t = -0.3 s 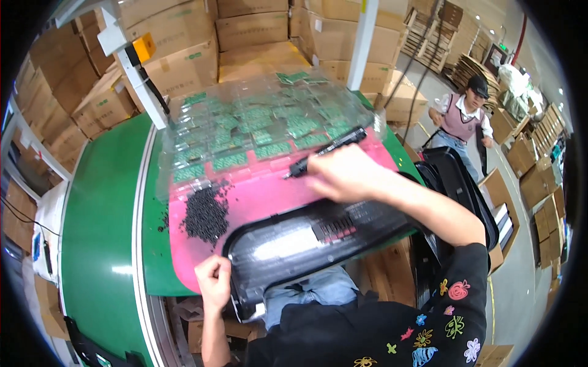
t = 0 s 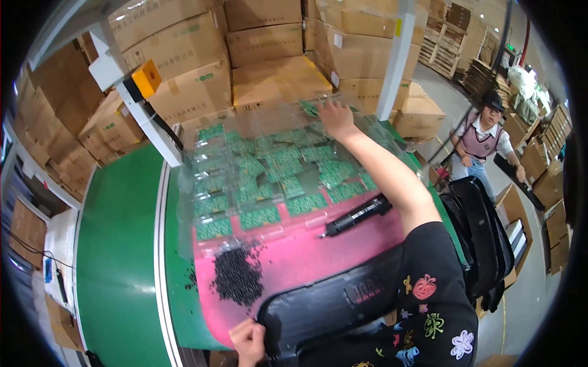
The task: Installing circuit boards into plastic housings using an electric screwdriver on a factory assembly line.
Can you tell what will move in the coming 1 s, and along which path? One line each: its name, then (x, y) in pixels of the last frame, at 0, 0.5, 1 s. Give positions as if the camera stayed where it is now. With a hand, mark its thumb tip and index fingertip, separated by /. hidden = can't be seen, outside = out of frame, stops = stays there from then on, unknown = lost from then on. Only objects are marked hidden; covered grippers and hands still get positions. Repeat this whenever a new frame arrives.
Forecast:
green circuit board: (318, 107) (316, 106) (332, 219)
left hand: (259, 324)/(260, 333) (256, 326)/(257, 335) (268, 310)/(260, 292)
right hand: (327, 118)/(323, 105) (319, 115)/(311, 102) (308, 188)/(287, 166)

